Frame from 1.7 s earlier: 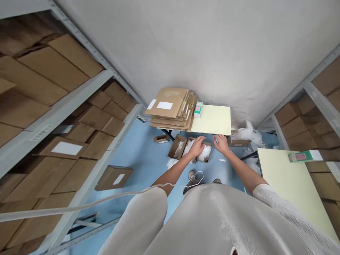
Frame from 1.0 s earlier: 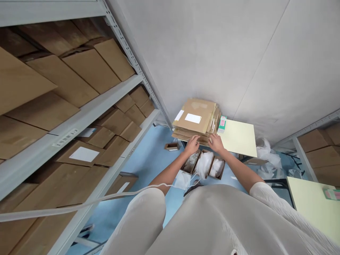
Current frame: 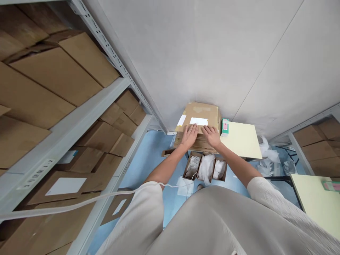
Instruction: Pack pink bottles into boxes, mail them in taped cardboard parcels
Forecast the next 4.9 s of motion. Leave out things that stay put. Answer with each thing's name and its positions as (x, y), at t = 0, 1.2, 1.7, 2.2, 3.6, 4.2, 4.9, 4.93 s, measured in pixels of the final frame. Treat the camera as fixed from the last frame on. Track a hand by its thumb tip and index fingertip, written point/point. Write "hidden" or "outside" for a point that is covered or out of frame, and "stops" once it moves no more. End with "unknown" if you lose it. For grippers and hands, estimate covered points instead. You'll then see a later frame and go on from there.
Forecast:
brown cardboard box with white labels: (198, 119) (316, 192) outside (339, 218) (323, 210) (318, 214) (325, 215) (325, 215)
left hand: (194, 135)/(200, 125) (307, 200)/(321, 203) (331, 226)/outside (314, 206)/(325, 217) (309, 202)/(312, 204) (301, 200)/(306, 203) (305, 199)/(313, 201) (306, 199)/(313, 201)
right hand: (205, 135)/(201, 128) (324, 217)/(318, 204) outside (322, 220)/(323, 217) (325, 223)/(328, 220) (309, 221)/(317, 226) (319, 225)/(323, 226) (320, 225)/(323, 226)

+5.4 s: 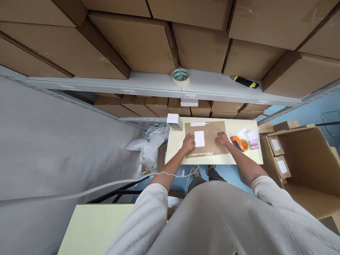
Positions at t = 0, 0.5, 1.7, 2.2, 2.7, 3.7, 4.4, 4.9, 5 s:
left hand: (193, 142)/(194, 136) (192, 141)/(191, 135) (192, 140)/(186, 135) (185, 135)/(185, 135) (191, 143)/(195, 137) (195, 135)/(191, 131) (196, 136)/(195, 131) (195, 138)/(193, 135) (195, 137)/(193, 134)

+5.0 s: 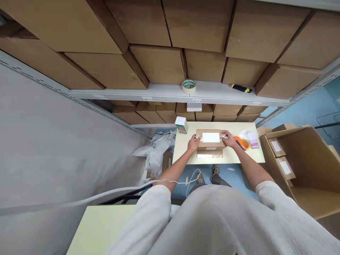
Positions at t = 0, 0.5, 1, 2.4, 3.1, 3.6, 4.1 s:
orange and blue tape dispenser: (242, 143) (242, 143) (240, 142) (230, 131) (216, 133) (217, 132) (218, 135)
left hand: (200, 137)/(197, 135) (213, 144)/(214, 138) (213, 145)/(213, 138) (211, 145)/(212, 138) (207, 145)/(207, 139) (206, 145)/(207, 138) (204, 138)/(206, 134)
right hand: (221, 137)/(222, 134) (224, 136)/(223, 134) (240, 147)/(241, 141) (235, 133)/(231, 128) (223, 133)/(221, 130) (219, 138)/(223, 132) (224, 141)/(225, 134)

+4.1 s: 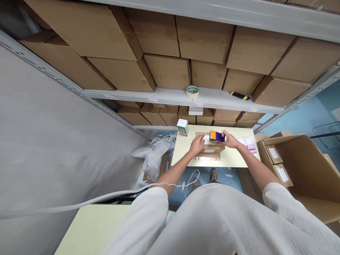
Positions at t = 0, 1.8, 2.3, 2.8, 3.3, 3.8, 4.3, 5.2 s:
orange and blue tape dispenser: (217, 137) (209, 137) (209, 136) (208, 136) (208, 136) (217, 137) (242, 142) (229, 141)
left hand: (204, 140)/(206, 136) (195, 137)/(190, 133) (189, 139)/(184, 136) (195, 140)/(190, 139) (200, 143)/(200, 132) (203, 147)/(202, 131) stops
right hand: (222, 143)/(223, 137) (217, 144)/(218, 137) (219, 140)/(217, 134) (217, 139)/(216, 133) (217, 140)/(211, 131) (224, 139)/(221, 136) (249, 145)/(246, 142) (233, 144)/(231, 139)

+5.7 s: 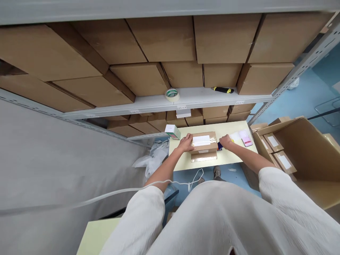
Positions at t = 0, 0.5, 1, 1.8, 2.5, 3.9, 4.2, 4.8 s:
brown cardboard box with white labels: (204, 145) (204, 144) (204, 144) (203, 143) (202, 132) (202, 136) (201, 135) (203, 137)
orange and blue tape dispenser: (220, 145) (226, 143) (231, 141) (234, 142) stops
left hand: (195, 149)/(195, 134) (195, 149)/(194, 134) (195, 149)/(193, 134) (196, 140)/(189, 132) (192, 141)/(190, 139) (187, 137)/(185, 136) (192, 141)/(197, 135) (194, 150)/(194, 138)

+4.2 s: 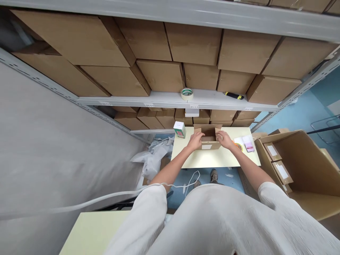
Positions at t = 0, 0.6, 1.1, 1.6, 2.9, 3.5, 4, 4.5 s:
brown cardboard box with white labels: (207, 137) (209, 139) (207, 140) (208, 137) (210, 130) (210, 130) hidden hidden
left hand: (200, 140)/(205, 136) (200, 150)/(201, 138) (199, 150)/(196, 137) (197, 148)/(197, 140) outside outside outside outside
right hand: (218, 138)/(215, 135) (217, 144)/(218, 140) (218, 146)/(219, 137) (219, 147)/(218, 140) (204, 249)/(195, 246) outside outside outside

